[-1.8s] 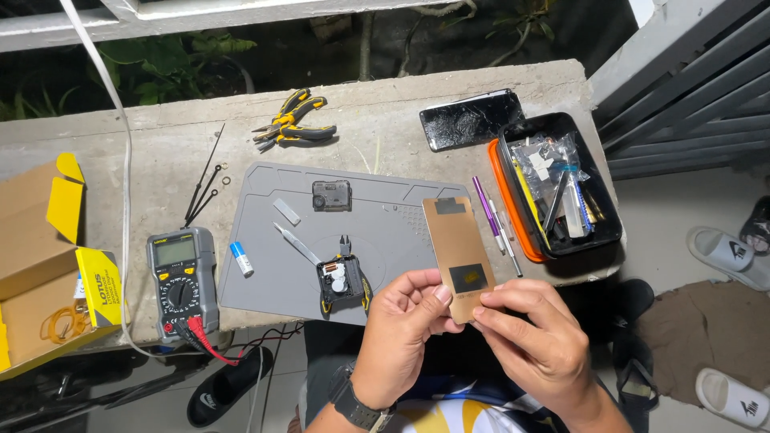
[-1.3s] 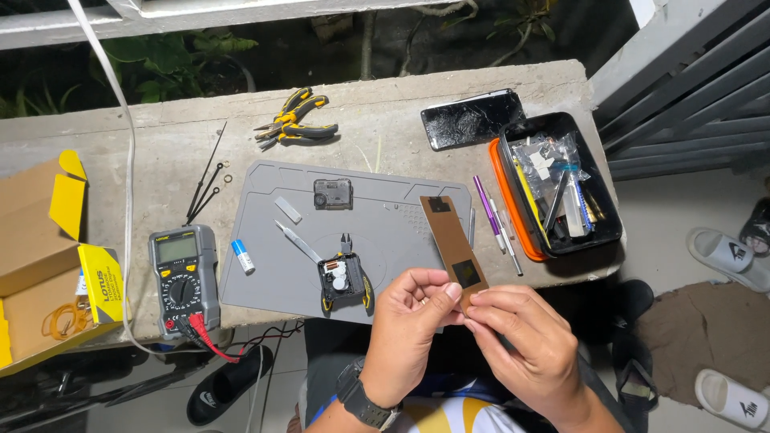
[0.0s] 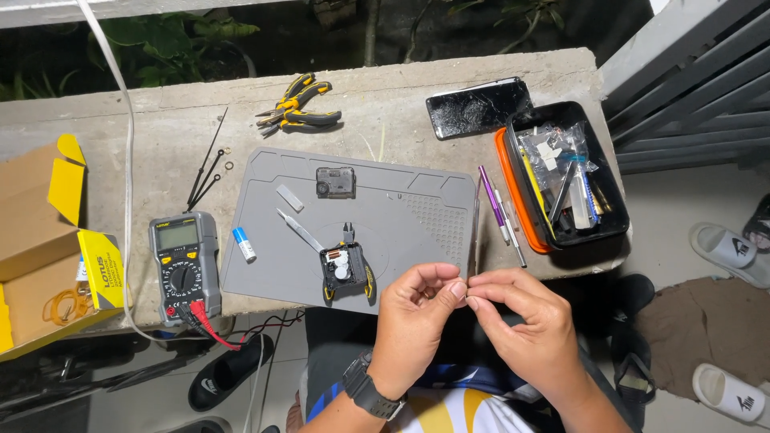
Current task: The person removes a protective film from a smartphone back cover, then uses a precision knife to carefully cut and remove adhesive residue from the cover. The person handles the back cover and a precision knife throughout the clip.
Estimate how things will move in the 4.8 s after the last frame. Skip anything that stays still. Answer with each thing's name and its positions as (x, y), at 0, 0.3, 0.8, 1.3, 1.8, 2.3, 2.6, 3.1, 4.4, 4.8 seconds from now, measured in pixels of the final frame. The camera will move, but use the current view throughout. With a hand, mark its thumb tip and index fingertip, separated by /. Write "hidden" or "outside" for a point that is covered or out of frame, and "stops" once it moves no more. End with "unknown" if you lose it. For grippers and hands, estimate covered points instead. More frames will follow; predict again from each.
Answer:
gold phone back cover: (473, 247) (472, 247) (460, 233) (422, 234) (437, 249) (421, 284) (432, 293) (431, 292) (418, 216) (417, 214)
gray silicone work mat: (351, 233) (351, 233) (351, 233) (351, 233) (351, 233) (343, 227) (343, 228) (332, 227) (330, 212) (330, 212)
purple precision knife: (493, 202) (493, 202) (493, 202) (493, 202) (493, 202) (493, 202) (493, 202) (493, 202) (493, 202) (470, 171)
left hand: (462, 286)/(458, 274) (462, 287)/(459, 275) (461, 289)/(454, 273) (418, 284)/(413, 278) (428, 297)/(425, 288) (407, 328)/(406, 324) (415, 334)/(416, 327) (415, 334)/(415, 326) (431, 260)/(426, 233) (438, 266)/(446, 250)
right hand: (470, 299)/(468, 296) (470, 297)/(469, 296) (470, 299)/(467, 299) (477, 246)/(475, 231) (486, 237)/(478, 225) (401, 185)/(408, 165) (400, 185)/(412, 165) (372, 158)/(380, 148) (504, 214)/(491, 208) (500, 204)/(490, 192)

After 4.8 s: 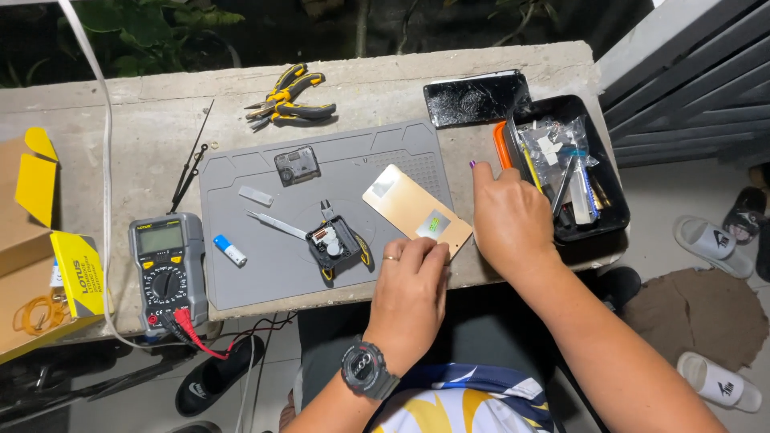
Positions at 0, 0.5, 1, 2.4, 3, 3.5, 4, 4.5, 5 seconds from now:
gold phone back cover: (416, 213) (411, 206) stops
purple precision knife: (474, 168) (526, 230) (484, 281) (501, 303) (499, 293) (495, 283) (489, 254) (470, 218) (470, 218)
silver precision knife: (500, 212) (500, 212) (500, 212) (500, 212) (500, 212) (500, 212) (500, 212) (485, 190) (490, 236)
left hand: (438, 266)/(447, 249) (446, 255)/(434, 235) (445, 274)/(427, 241) (427, 235)/(451, 215) (445, 243)/(451, 208) (448, 239)/(440, 200) (445, 244)/(442, 206) (432, 247)/(445, 208) (430, 248)/(438, 205)
right hand: (499, 201)/(489, 189) (520, 232)/(514, 226) (470, 281)/(474, 277) (481, 287)/(485, 287) (479, 275)/(480, 273) (482, 266)/(475, 265) (463, 239)/(479, 208) (501, 221)/(488, 200) (493, 200)/(488, 186)

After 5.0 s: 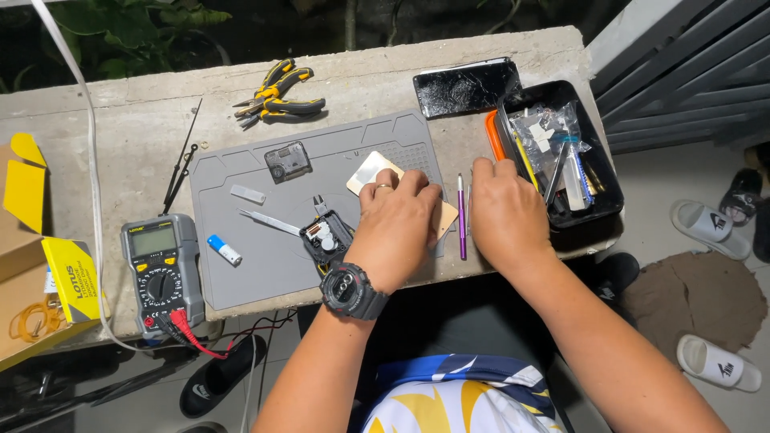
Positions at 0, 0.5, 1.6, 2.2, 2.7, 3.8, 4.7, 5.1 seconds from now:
silver precision knife: (483, 223) (489, 278) (411, 242) (422, 236) (413, 228) stops
left hand: (427, 240)/(432, 197) (418, 234)/(422, 193) (427, 228)/(423, 198) (408, 223)/(418, 222) (409, 227)/(418, 217) (421, 233)/(421, 200) stops
right hand: (488, 190)/(483, 176) (478, 266)/(465, 250) (452, 254)/(443, 248) (454, 264)/(445, 245) (451, 260)/(442, 241) stops

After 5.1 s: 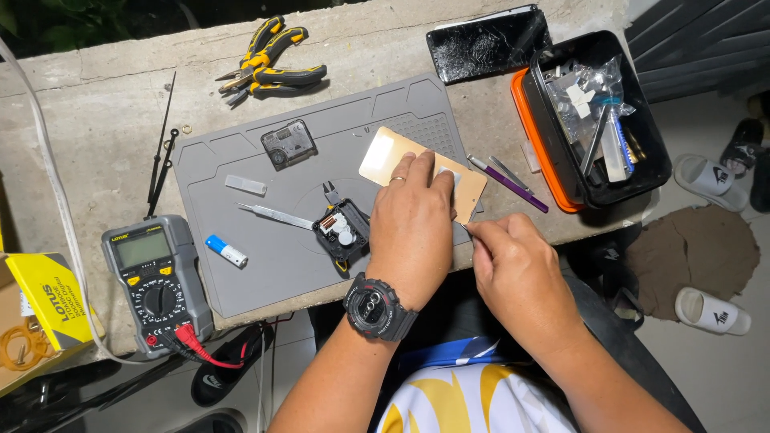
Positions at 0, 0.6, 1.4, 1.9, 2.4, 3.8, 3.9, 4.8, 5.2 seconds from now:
gold phone back cover: (422, 176) (423, 175) (425, 175) (425, 181) (509, 185) (504, 218) (502, 218) (492, 206) (511, 214)
silver precision knife: (466, 226) (468, 228) (490, 230) (502, 225) (574, 231) (566, 236) (564, 237) (552, 274) (543, 275)
left hand: (448, 218)/(446, 181) (448, 219)/(447, 182) (437, 209)/(452, 170) (446, 213)/(445, 165) (526, 153)/(519, 135) (481, 262)/(480, 246) (479, 260)/(480, 246) (478, 256)/(476, 241) (483, 260)/(482, 246)
right hand: (481, 242)/(470, 230) (483, 242)/(470, 233) (501, 230)/(488, 223) (510, 226)/(497, 217) (542, 190)/(557, 142) (528, 203)/(531, 183) (526, 204)/(527, 182) (507, 270)/(503, 234) (498, 278)/(496, 229)

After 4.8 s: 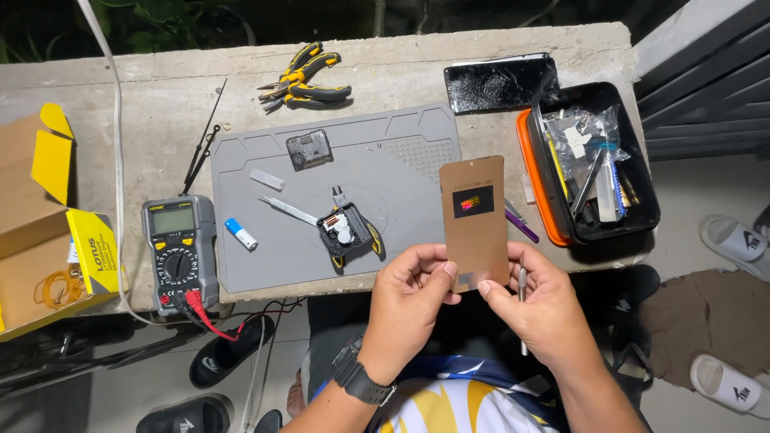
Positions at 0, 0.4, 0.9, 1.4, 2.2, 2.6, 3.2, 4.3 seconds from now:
gold phone back cover: (474, 224) (491, 233) (487, 232) (473, 219) (456, 216) (447, 218) (441, 205) (436, 204)
left hand: (453, 267)/(455, 254) (458, 271)/(460, 259) (454, 269)/(456, 256) (454, 258)/(458, 248) (462, 279)/(466, 262) (477, 271)/(478, 265) (475, 254)/(481, 254) (470, 251)/(478, 252)
right hand: (481, 285)/(482, 252) (471, 291)/(477, 247) (474, 290)/(474, 247) (486, 280)/(496, 236) (486, 277)/(485, 260) (490, 279)/(492, 253) (500, 276)/(491, 268) (504, 261)/(497, 254)

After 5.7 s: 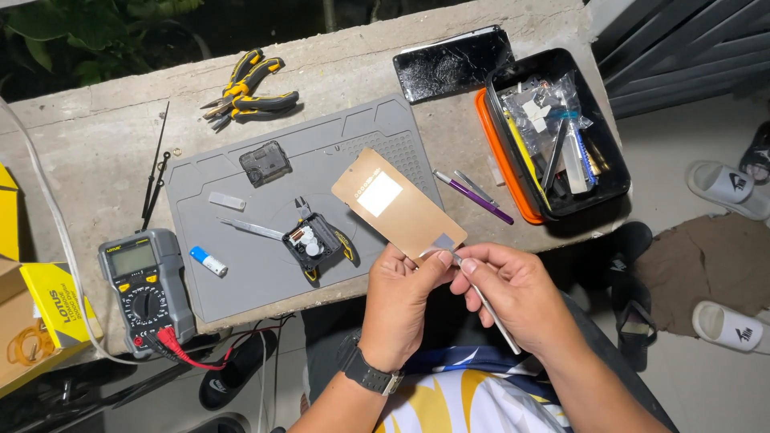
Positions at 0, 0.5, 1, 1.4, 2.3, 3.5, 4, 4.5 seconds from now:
silver precision knife: (488, 307) (484, 309) (486, 305) (484, 304) (482, 306) (485, 209) (483, 223) (483, 223)
left hand: (448, 254)/(437, 249) (452, 255)/(435, 250) (452, 255)/(436, 248) (449, 254)/(430, 250) (452, 253)/(437, 257) (419, 255)/(418, 262) (412, 271)/(436, 245) (414, 262)/(415, 258)
right hand: (463, 265)/(450, 263) (461, 262)/(449, 267) (462, 260)/(451, 263) (462, 260)/(451, 265) (461, 261)/(450, 266) (469, 214)/(460, 194) (445, 232)/(445, 200) (446, 231)/(448, 197)

